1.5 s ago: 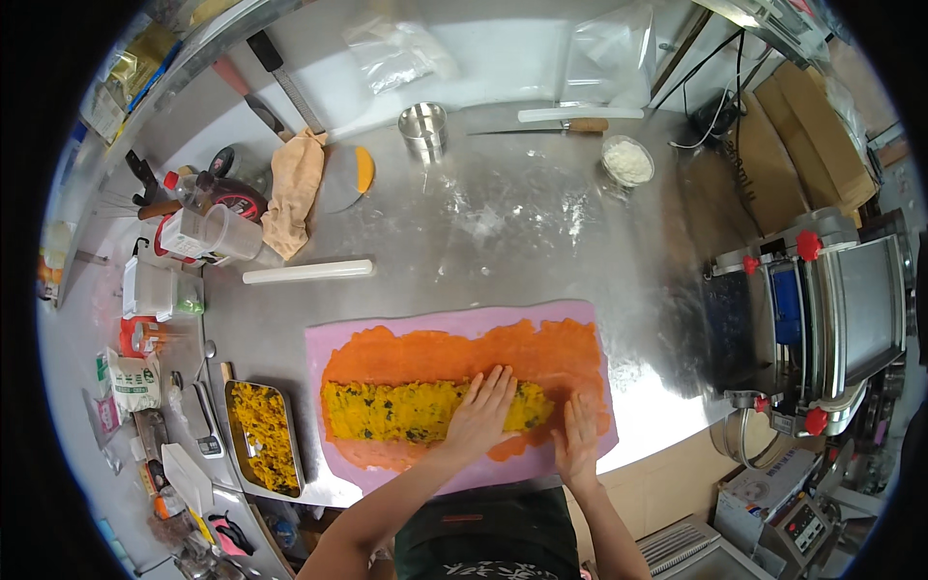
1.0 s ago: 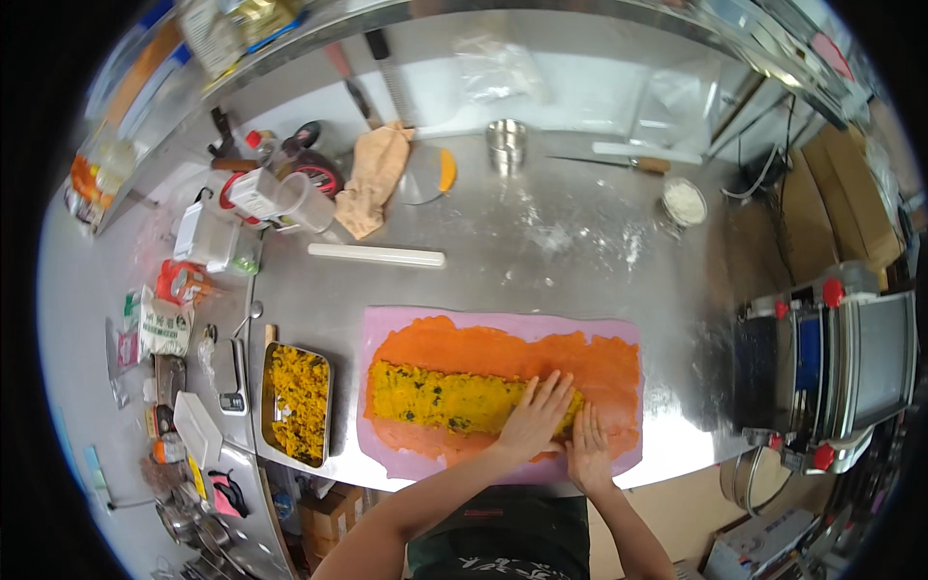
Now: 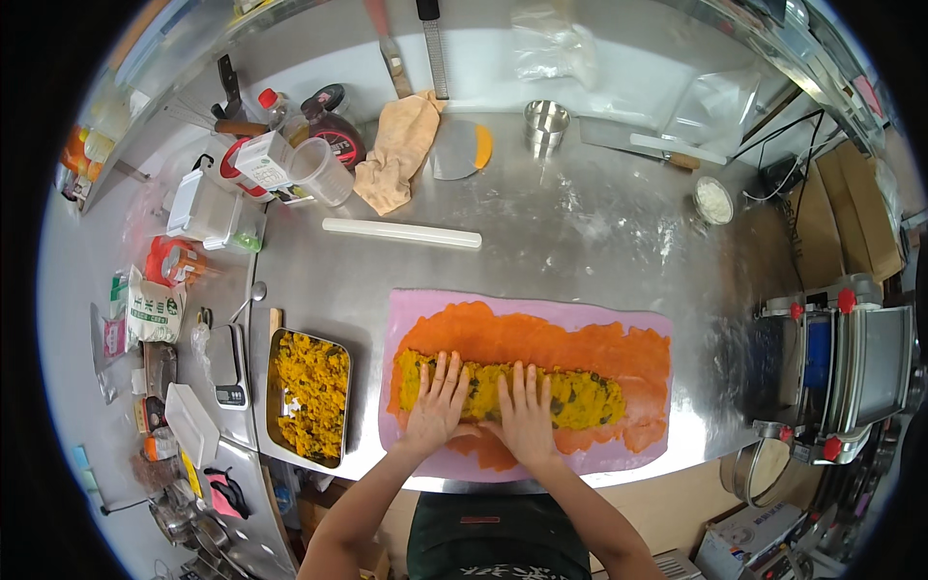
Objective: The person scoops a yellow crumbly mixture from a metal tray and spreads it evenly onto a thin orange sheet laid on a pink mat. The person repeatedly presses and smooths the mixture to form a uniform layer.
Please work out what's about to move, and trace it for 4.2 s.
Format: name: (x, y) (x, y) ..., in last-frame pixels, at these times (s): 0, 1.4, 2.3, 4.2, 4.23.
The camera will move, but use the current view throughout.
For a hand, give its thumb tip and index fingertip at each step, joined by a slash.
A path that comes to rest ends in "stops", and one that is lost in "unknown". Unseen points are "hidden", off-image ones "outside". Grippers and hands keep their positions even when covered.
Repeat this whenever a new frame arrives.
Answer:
left hand: (479, 433)/(463, 369) (555, 438)/(550, 376) (380, 438)/(363, 411) (318, 391)/(335, 391) (318, 391)/(334, 391)
right hand: (483, 425)/(501, 377) (563, 431)/(583, 396) (547, 427)/(550, 400) (314, 402)/(314, 395) (315, 402)/(314, 396)

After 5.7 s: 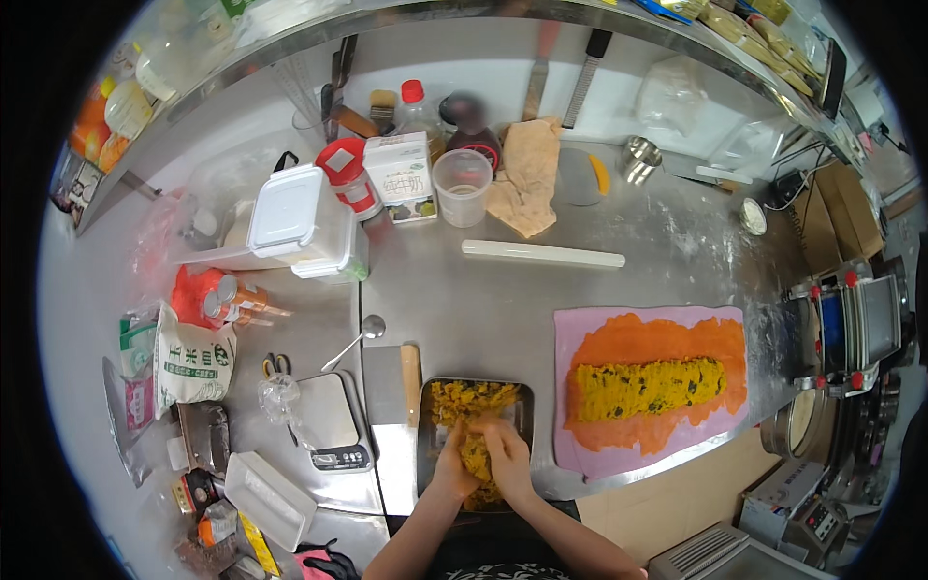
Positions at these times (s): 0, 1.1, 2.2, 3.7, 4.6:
handful of yellow crumbly mixture: (477, 454) (472, 461) (471, 456) (726, 380) (725, 379)
left hand: (453, 420)/(482, 415) (459, 433)/(491, 425) (443, 429)/(474, 419) (716, 388)/(723, 362) (712, 397)/(715, 363)
right hand: (479, 433)/(478, 427) (447, 469)/(450, 445) (471, 440)/(471, 435) (722, 390)/(723, 371) (724, 403)/(731, 375)

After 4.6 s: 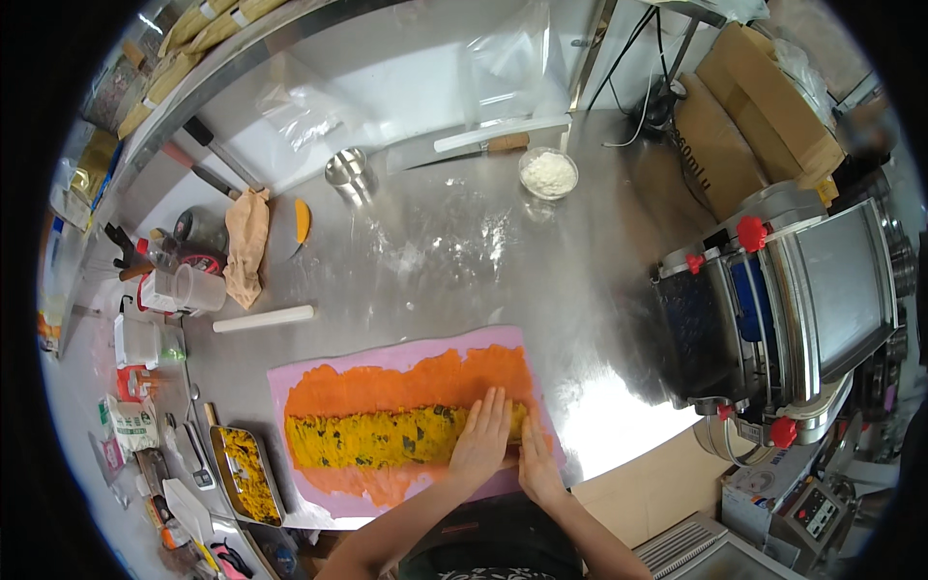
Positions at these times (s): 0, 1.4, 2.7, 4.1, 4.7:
left hand: (511, 442)/(504, 401) (503, 482)/(489, 426) (517, 446)/(513, 393) (507, 420)/(517, 397) (504, 430)/(516, 404)
right hand: (527, 452)/(530, 417) (501, 456)/(505, 422) (543, 432)/(541, 396) (536, 417)/(535, 407) (537, 422)/(536, 401)

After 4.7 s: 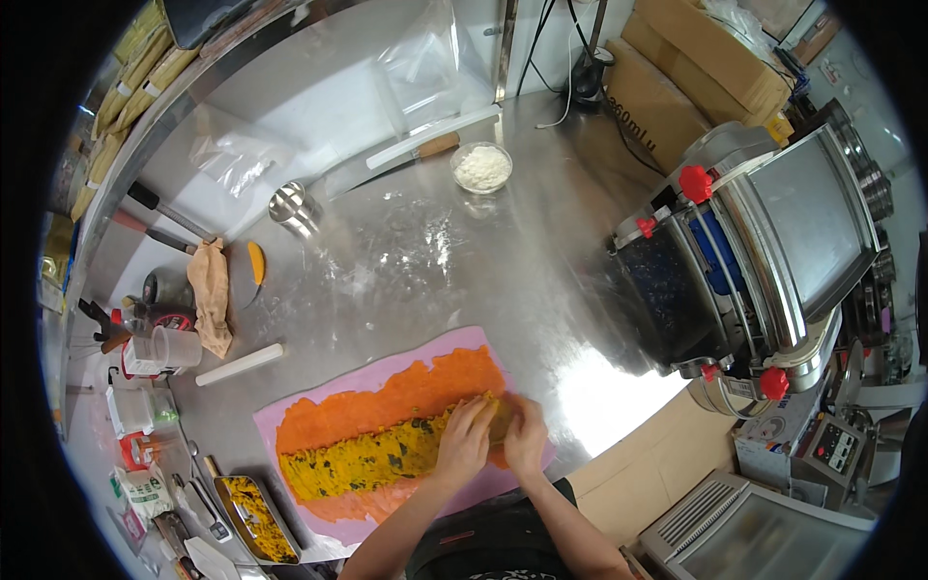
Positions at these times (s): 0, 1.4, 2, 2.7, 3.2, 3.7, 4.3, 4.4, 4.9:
left hand: (486, 430)/(492, 403) (497, 442)/(492, 407) (502, 439)/(492, 406) (500, 444)/(495, 409) (500, 442)/(495, 408) (502, 440)/(495, 408) (500, 442)/(495, 407) (501, 443)/(495, 408) (487, 458)/(480, 423)
right hand: (518, 416)/(513, 395) (513, 411)/(512, 367) (508, 404)/(498, 361) (527, 454)/(529, 416) (541, 459)/(544, 423) (539, 460)/(545, 426) (524, 447)/(536, 422) (524, 446)/(535, 422) (530, 445)/(532, 433)

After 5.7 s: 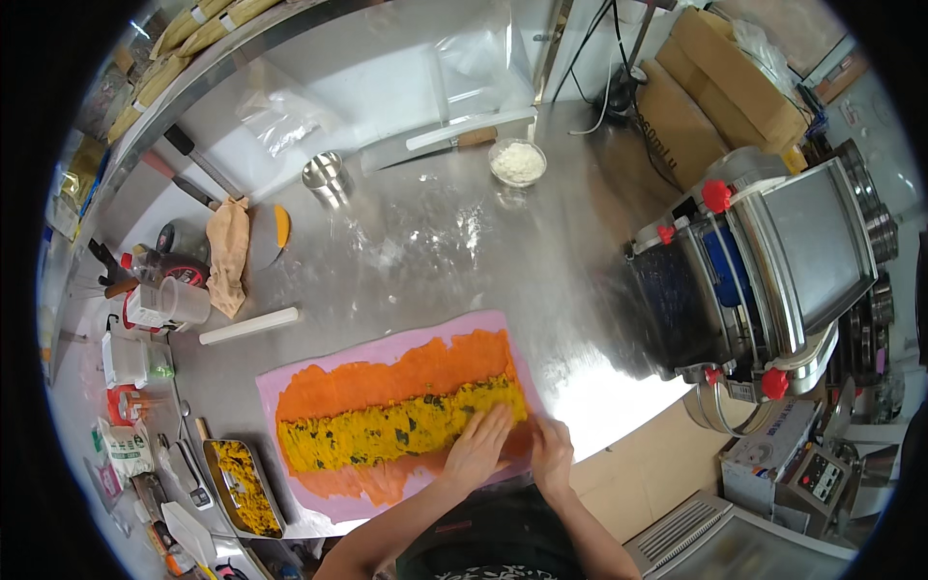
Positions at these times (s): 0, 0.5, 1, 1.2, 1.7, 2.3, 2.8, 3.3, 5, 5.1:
handful of yellow crumbly mixture: (503, 402) (498, 402) (483, 404) (485, 405) stops
left hand: (510, 462)/(506, 415) (494, 453)/(487, 399) (493, 460)/(476, 402) (498, 466)/(478, 409) (480, 448)/(459, 402) (451, 453)/(436, 412) (474, 465)/(448, 404) (480, 473)/(452, 424) (479, 356)/(471, 339) (479, 354)/(471, 340)
right hand: (534, 434)/(538, 414) (500, 437)/(499, 405) (491, 429)/(489, 392) (490, 439)/(487, 402) (480, 434)/(470, 398) (468, 462)/(458, 427) (474, 430)/(465, 398) (476, 450)/(466, 417) (497, 351)/(498, 335) (498, 351)/(499, 336)

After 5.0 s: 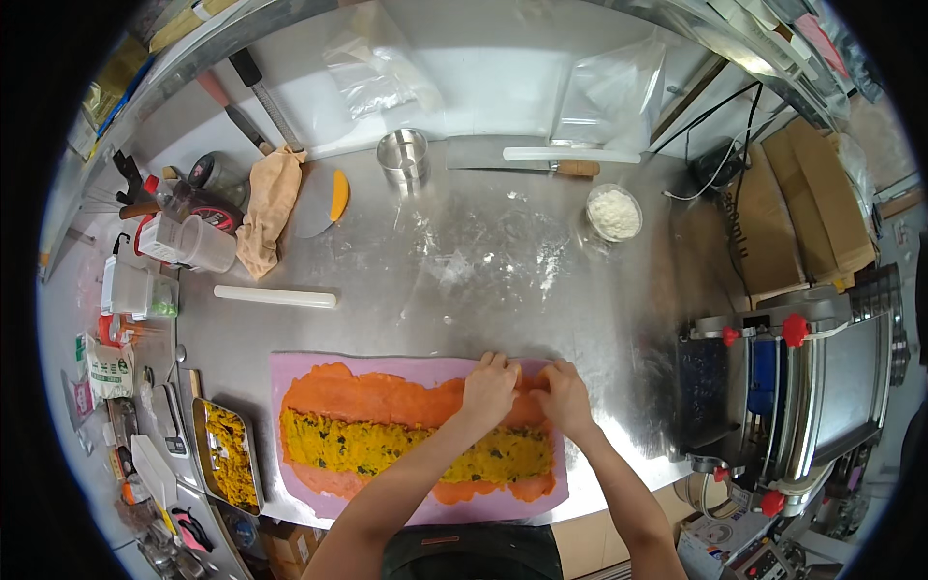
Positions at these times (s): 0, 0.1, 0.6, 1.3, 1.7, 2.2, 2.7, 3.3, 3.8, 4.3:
left hand: (514, 392)/(513, 375) (515, 391)/(513, 375) (515, 390)/(514, 380) (517, 401)/(516, 389) (510, 413)/(512, 401) (508, 422)/(509, 415) (511, 418)/(513, 407) (510, 420)/(516, 411) (509, 419)/(513, 410) (505, 458)/(518, 428)
right hand: (534, 392)/(541, 378) (535, 393)/(542, 379) (536, 395)/(543, 382) (536, 406)/(537, 396) (536, 417)/(536, 407) (541, 424)/(532, 414) (540, 422)/(534, 409) (539, 422)/(531, 411) (537, 425)/(531, 415) (543, 457)/(531, 430)

